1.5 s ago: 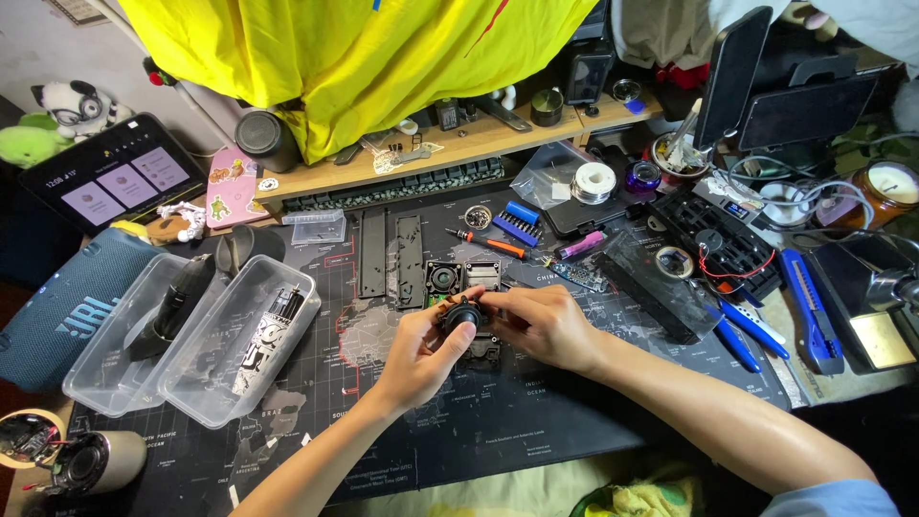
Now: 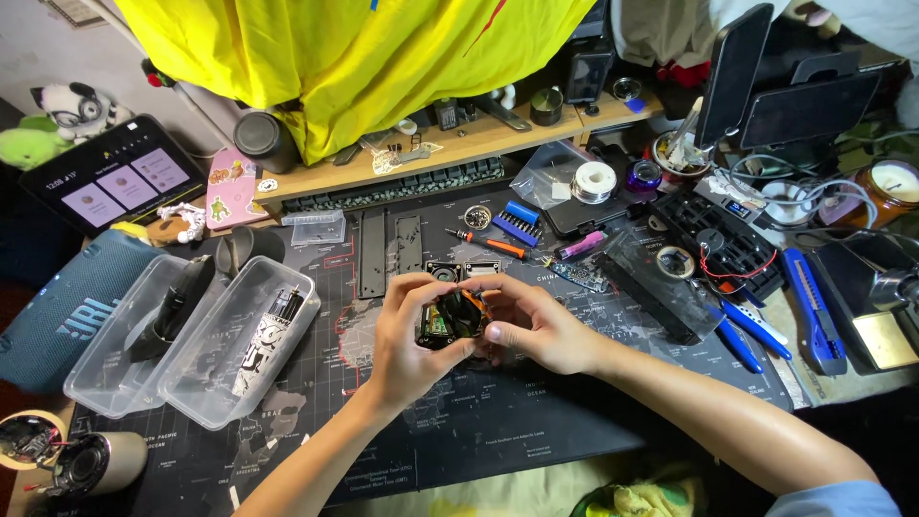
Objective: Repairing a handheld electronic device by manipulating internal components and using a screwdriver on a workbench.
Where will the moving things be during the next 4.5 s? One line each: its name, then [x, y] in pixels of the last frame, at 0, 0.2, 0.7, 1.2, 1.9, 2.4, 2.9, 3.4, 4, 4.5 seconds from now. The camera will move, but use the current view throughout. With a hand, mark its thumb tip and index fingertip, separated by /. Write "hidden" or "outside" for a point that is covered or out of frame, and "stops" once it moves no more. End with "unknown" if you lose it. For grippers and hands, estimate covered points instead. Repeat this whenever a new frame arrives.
round black speaker driver: [457, 313] [456, 315] [446, 324] [442, 328] [444, 328] [443, 324] [343, 271] [373, 328] [369, 339] [372, 331]
left hand: [476, 335]/[450, 285] [476, 335]/[449, 290] [474, 332]/[448, 292] [472, 328]/[452, 298] [476, 334]/[457, 311] [473, 328]/[456, 306] [333, 255]/[357, 259] [378, 298]/[363, 326] [371, 313]/[375, 324] [369, 304]/[374, 316]
right hand: [484, 330]/[464, 292] [487, 322]/[461, 295] [478, 318]/[459, 320] [478, 318]/[464, 324] [479, 320]/[468, 313] [480, 317]/[469, 311] [502, 297]/[466, 273] [546, 237]/[490, 253] [493, 288]/[478, 277] [493, 287]/[477, 277]

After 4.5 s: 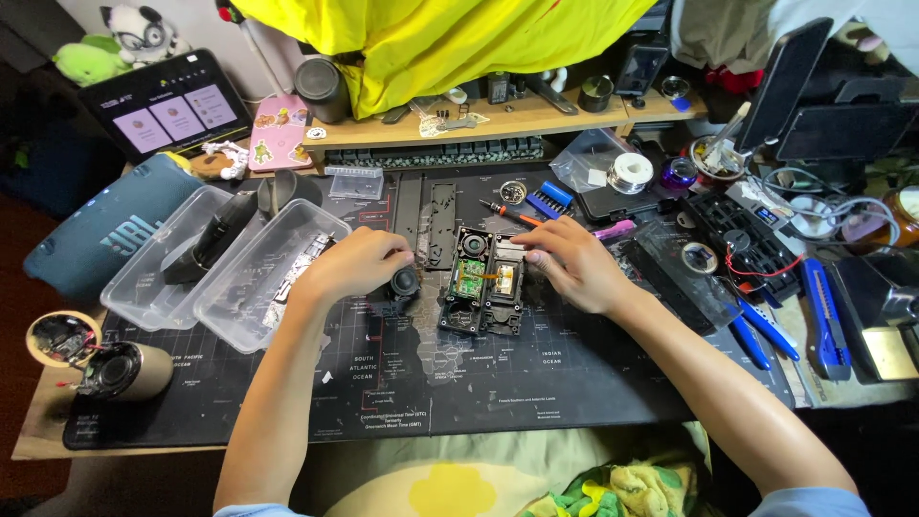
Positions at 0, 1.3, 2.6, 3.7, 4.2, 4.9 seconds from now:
left hand: [405, 255]/[406, 269] [473, 275]/[470, 270] [511, 314]/[504, 304] [511, 326]/[496, 306] [509, 326]/[497, 306] [510, 322]/[510, 297]
right hand: [529, 252]/[514, 242] [513, 298]/[503, 234] [521, 307]/[508, 250] [523, 295]/[515, 258] [531, 276]/[515, 263] [539, 261]/[523, 246]

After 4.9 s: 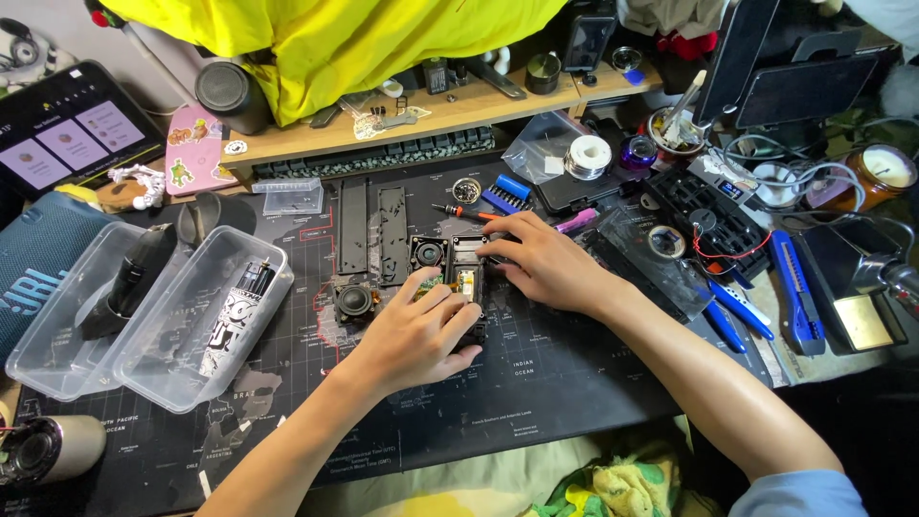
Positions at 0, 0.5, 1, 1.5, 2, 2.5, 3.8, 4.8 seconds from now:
opened black device housing with green circuit board: [447, 290] [448, 294] [449, 293] [445, 293] [435, 299] [431, 301] [441, 295] [440, 294]
small black plastic cover plate: hidden hidden hidden hidden [409, 257] [377, 240] [454, 293] [453, 293]
left hand: [475, 341]/[472, 315] [475, 339]/[461, 280] [472, 316]/[461, 274] [456, 308]/[454, 268] [403, 266]/[424, 236] [352, 240]/[390, 214] [456, 311]/[456, 274] [456, 307]/[452, 271]
right hand: [501, 268]/[482, 254] [490, 269]/[480, 259] [484, 276]/[475, 264] [480, 277]/[472, 273] [481, 282]/[473, 278] [478, 282]/[471, 279] [479, 284]/[479, 274] [480, 283]/[479, 274]

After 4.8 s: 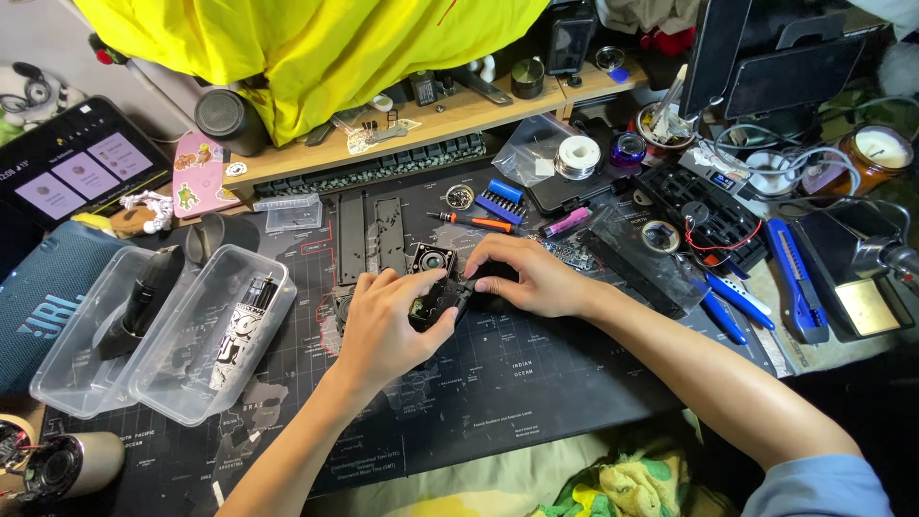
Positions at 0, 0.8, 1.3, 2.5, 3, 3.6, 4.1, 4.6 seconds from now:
opened black device housing with green circuit board: [434, 299] [431, 300] [433, 301] [428, 312] [426, 317] [428, 307] stops

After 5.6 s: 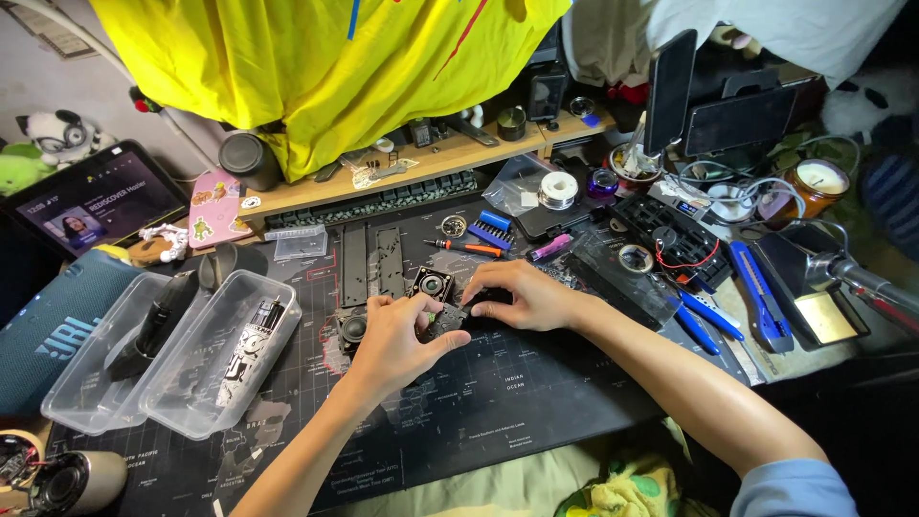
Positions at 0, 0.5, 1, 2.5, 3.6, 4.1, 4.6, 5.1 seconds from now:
left hand: [465, 338]/[438, 311] [444, 328]/[438, 306] [437, 322]/[434, 307] [450, 330]/[441, 314] [433, 337]/[404, 301] [431, 349]/[423, 290] [433, 349]/[429, 288] [435, 354]/[433, 292]
right hand: [469, 313]/[467, 305] [469, 312]/[466, 305] [467, 314]/[465, 307] [470, 314]/[468, 308] [485, 280]/[477, 286] [481, 269]/[469, 267] [465, 301]/[456, 296] [448, 316]/[459, 304]

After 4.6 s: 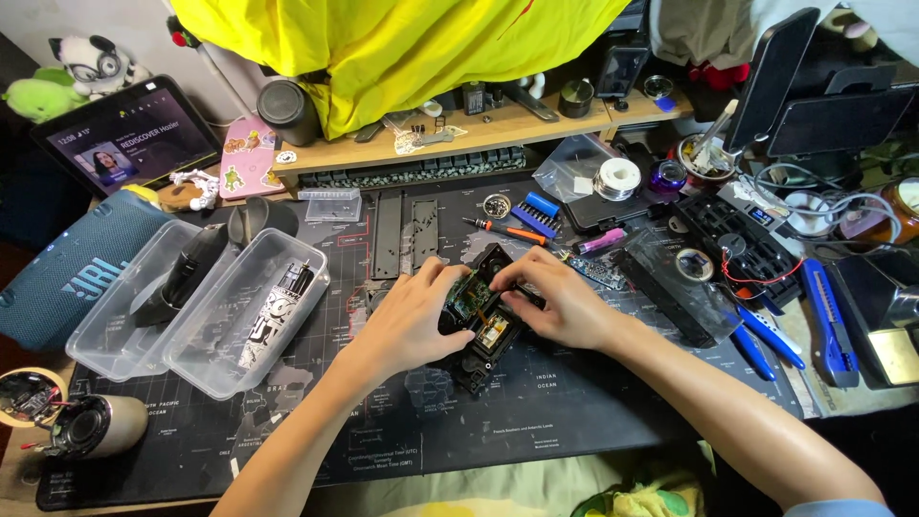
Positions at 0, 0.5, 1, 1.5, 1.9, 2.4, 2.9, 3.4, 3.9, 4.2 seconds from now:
left hand: [466, 339]/[468, 274] [467, 344]/[472, 278] [471, 341]/[474, 278] [463, 334]/[463, 276] [469, 334]/[458, 279] [473, 324]/[459, 256] [441, 276]/[434, 243] [376, 229]/[376, 219] [384, 222]/[388, 218] [378, 226]/[382, 222]
right hand: [506, 294]/[498, 287] [487, 307]/[501, 296] [482, 304]/[494, 295] [590, 199]/[597, 193] [540, 258]/[532, 246] [543, 257]/[536, 242] [577, 216]/[568, 206] [735, 154]/[756, 91] [548, 307]/[519, 223] [555, 263]/[554, 241]

